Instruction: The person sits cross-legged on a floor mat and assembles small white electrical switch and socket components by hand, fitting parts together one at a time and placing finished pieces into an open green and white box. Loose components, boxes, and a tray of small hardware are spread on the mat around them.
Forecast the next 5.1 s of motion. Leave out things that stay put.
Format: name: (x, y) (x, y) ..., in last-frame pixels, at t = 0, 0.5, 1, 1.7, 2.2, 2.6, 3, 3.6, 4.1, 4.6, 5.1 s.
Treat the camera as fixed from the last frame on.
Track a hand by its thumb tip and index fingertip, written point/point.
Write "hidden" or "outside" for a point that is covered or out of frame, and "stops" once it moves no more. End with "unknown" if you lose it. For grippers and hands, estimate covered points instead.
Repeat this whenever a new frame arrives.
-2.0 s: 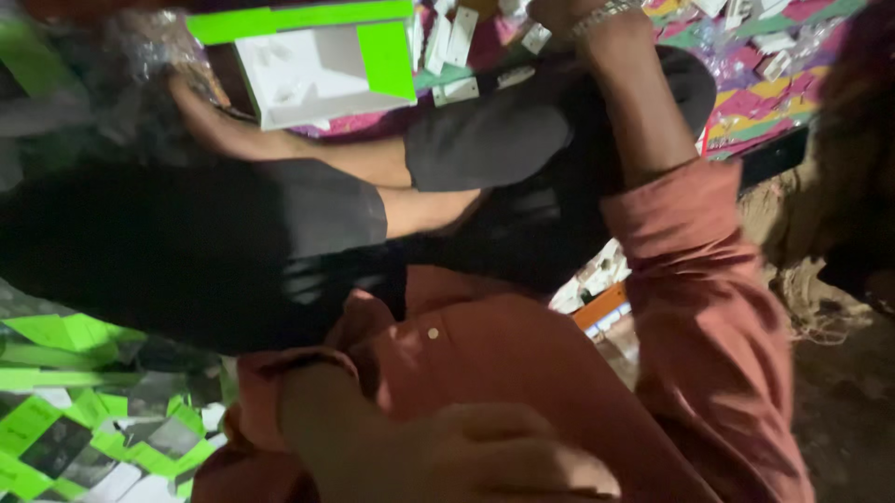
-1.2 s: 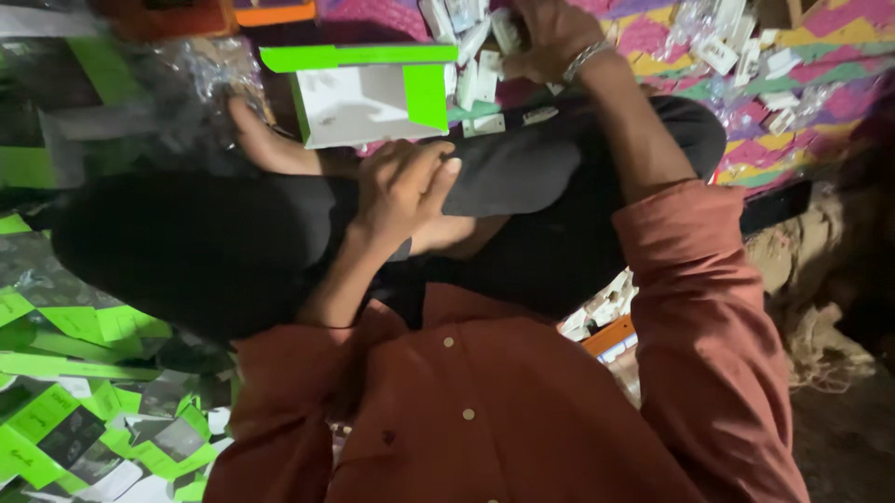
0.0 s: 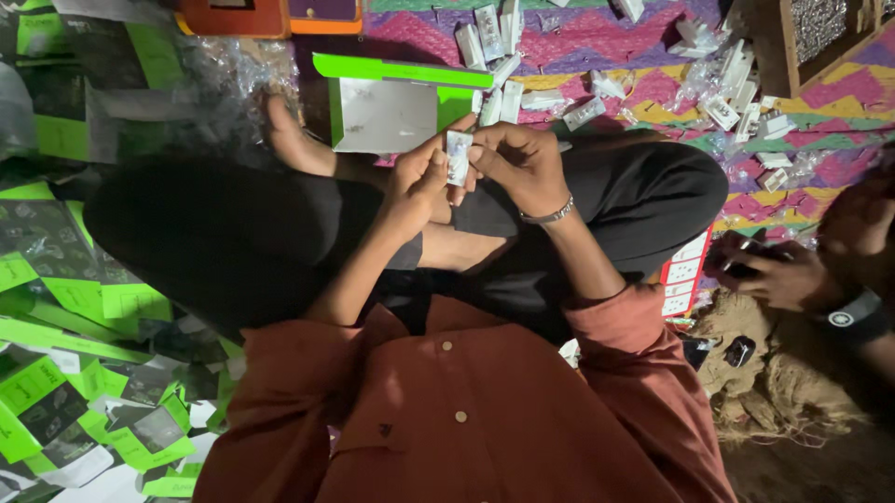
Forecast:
small white switch module: (457, 156) (460, 165) (460, 162) (445, 139) (431, 140) (411, 124) (414, 126) (424, 136) (436, 135) stops
left hand: (441, 154)/(471, 116) (443, 154)/(478, 129) (447, 151)/(477, 128) (448, 151)/(434, 116) (432, 147)/(425, 106) (420, 135)/(417, 101) (418, 139)/(419, 109) (422, 145)/(425, 105) (431, 146)/(427, 108) stops
right hand: (474, 152)/(467, 149) (475, 155)/(476, 158) (470, 160)/(480, 157) (451, 155)/(458, 136) (438, 156)/(438, 144) (434, 168)/(424, 130) (436, 164)/(426, 137) (442, 169)/(433, 118) (445, 158)/(443, 110) stops

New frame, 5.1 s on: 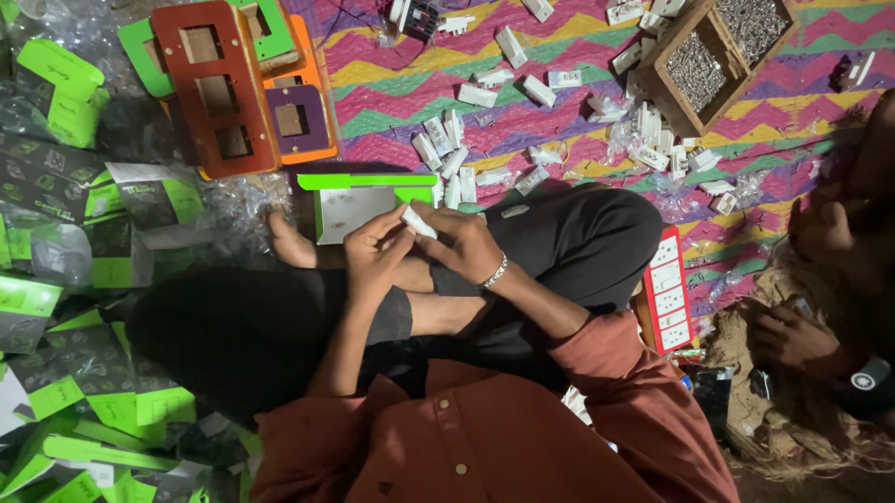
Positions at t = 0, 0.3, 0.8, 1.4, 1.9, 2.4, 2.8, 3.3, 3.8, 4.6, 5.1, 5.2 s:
small white switch module: (418, 224) (408, 219) (426, 217) (425, 218) (426, 216) (433, 212) (424, 217) (428, 215) (424, 210) (420, 212) (426, 208) (427, 207)
left hand: (410, 231)/(406, 205) (408, 229)/(401, 207) (419, 225)/(414, 205) (424, 224)/(417, 207) (419, 223)/(418, 212) (425, 219)/(424, 206) (425, 224)/(412, 212) (417, 225)/(421, 219) (419, 227)/(417, 219) (417, 225)/(416, 222) (427, 225)/(418, 222) (427, 227)/(419, 221)
right hand: (421, 242)/(413, 202) (423, 243)/(410, 203) (432, 236)/(427, 197) (431, 236)/(424, 201) (432, 232)/(423, 203) (438, 226)/(430, 200) (435, 231)/(425, 200) (435, 224)/(424, 204) (431, 223)/(427, 193) (429, 220)/(419, 197) (431, 221)/(437, 212) (432, 222)/(436, 212)

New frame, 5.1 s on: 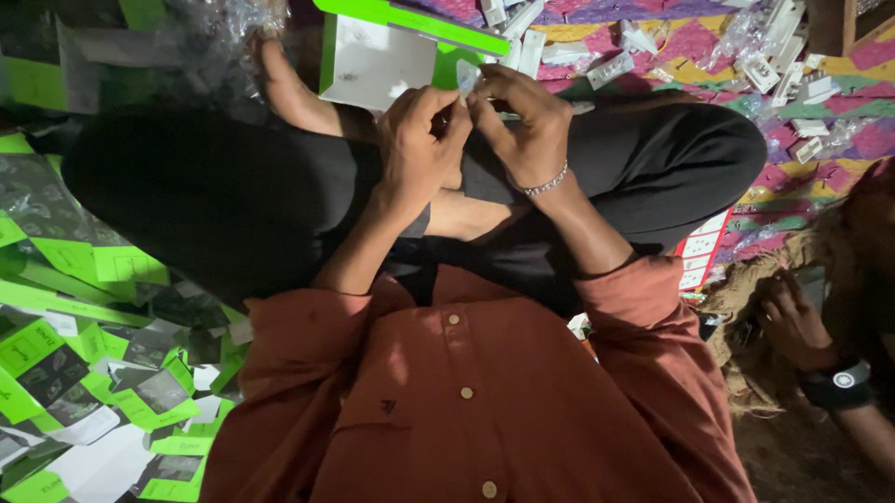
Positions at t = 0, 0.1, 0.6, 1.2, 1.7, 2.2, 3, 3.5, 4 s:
small white switch module: (468, 78) (470, 78) (474, 80) (480, 85) (477, 77) (379, 81) hidden hidden hidden
left hand: (464, 101)/(454, 95) (463, 104)/(456, 95) (468, 111)/(465, 100) (467, 111)/(468, 58) (477, 101)/(467, 56) (398, 110)/(351, 74) (485, 117)/(481, 105) (486, 114)/(482, 100) (484, 129)/(482, 57)
right hand: (473, 98)/(482, 87) (473, 100)/(481, 87) (481, 93)/(487, 99) (499, 94)/(501, 112) (503, 97)/(497, 99) (475, 89)/(475, 86) (564, 9)/(584, 29) outside (530, 99)/(496, 98)

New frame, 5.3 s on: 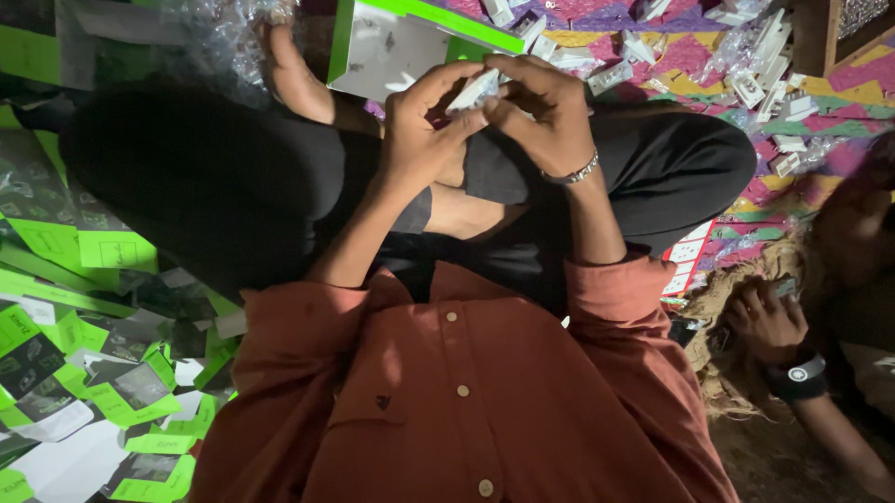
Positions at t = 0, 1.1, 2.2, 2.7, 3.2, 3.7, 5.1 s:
small white switch module: (475, 92) (473, 90) (431, 82) (432, 67) (432, 78) (434, 77) (429, 69)
left hand: (488, 114)/(480, 59) (474, 123)/(471, 64) (425, 103)/(418, 70) (420, 87)/(420, 53) (423, 95)/(421, 67) (426, 98)/(424, 70) (426, 96)/(422, 57)
right hand: (499, 104)/(494, 67) (486, 99)/(483, 68) (436, 93)/(430, 48) (433, 94)/(432, 40) (431, 97)/(431, 49) (437, 82)/(438, 50) (434, 83)/(435, 30)

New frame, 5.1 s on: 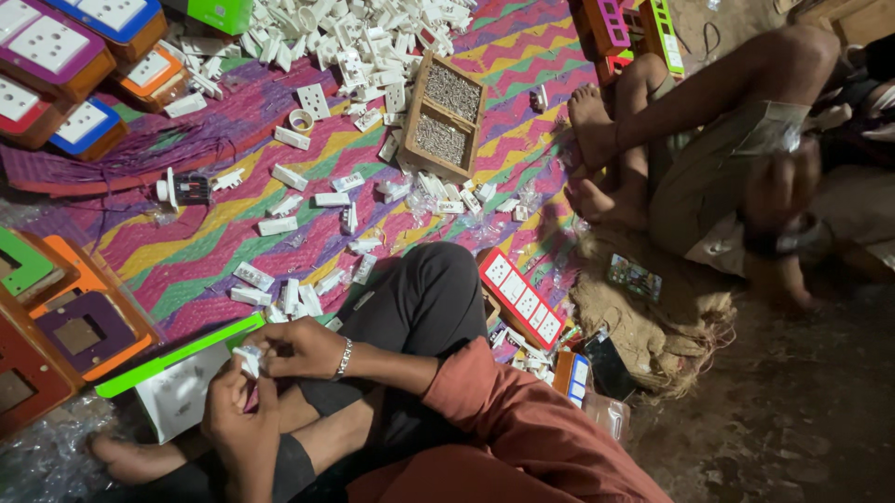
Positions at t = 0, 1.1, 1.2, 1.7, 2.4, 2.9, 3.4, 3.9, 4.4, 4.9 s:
small white switch module: (248, 361) (249, 359) (251, 359) (272, 376) (243, 366) (257, 367) (256, 359) (250, 370) (246, 371) (243, 366)
left hand: (266, 374)/(243, 355) (278, 371)/(246, 359) (277, 374)/(245, 360) (260, 383)/(255, 352) (271, 374)/(231, 346) (279, 375)/(245, 347) (265, 366)/(240, 342) (254, 370)/(242, 351) stops
right hand: (251, 369)/(228, 340) (256, 359)/(225, 341) (257, 356)/(226, 342) (251, 382)/(248, 367) (257, 369)/(246, 352) (261, 386)/(251, 365) (262, 369)/(235, 346) (262, 366)/(253, 354) (256, 370)/(243, 359) (280, 326)/(274, 326)

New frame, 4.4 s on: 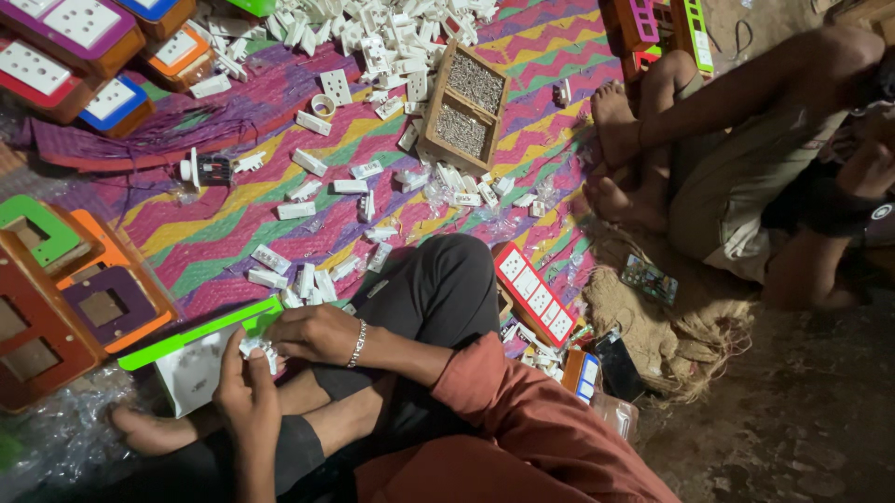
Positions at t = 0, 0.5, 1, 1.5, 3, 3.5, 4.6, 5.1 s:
small white switch module: (260, 352) (258, 347) (204, 374) (308, 356) hidden hidden hidden hidden
small white switch module: hidden hidden hidden hidden (309, 314) (308, 342) (273, 352) (282, 354)
left hand: (259, 352)/(247, 328) (263, 350)/(246, 326) (202, 379)/(200, 358) (257, 356)/(280, 325) (313, 342)/(288, 316) (304, 345)/(306, 329) (267, 355)/(275, 352) (279, 355)/(279, 344)
right hand: (270, 352)/(258, 340) (294, 309)/(289, 309) (309, 339)/(295, 325) (329, 351)/(311, 324) (319, 329)/(319, 306) (312, 338)/(305, 326) (278, 375)/(249, 352) (275, 361)/(267, 344)

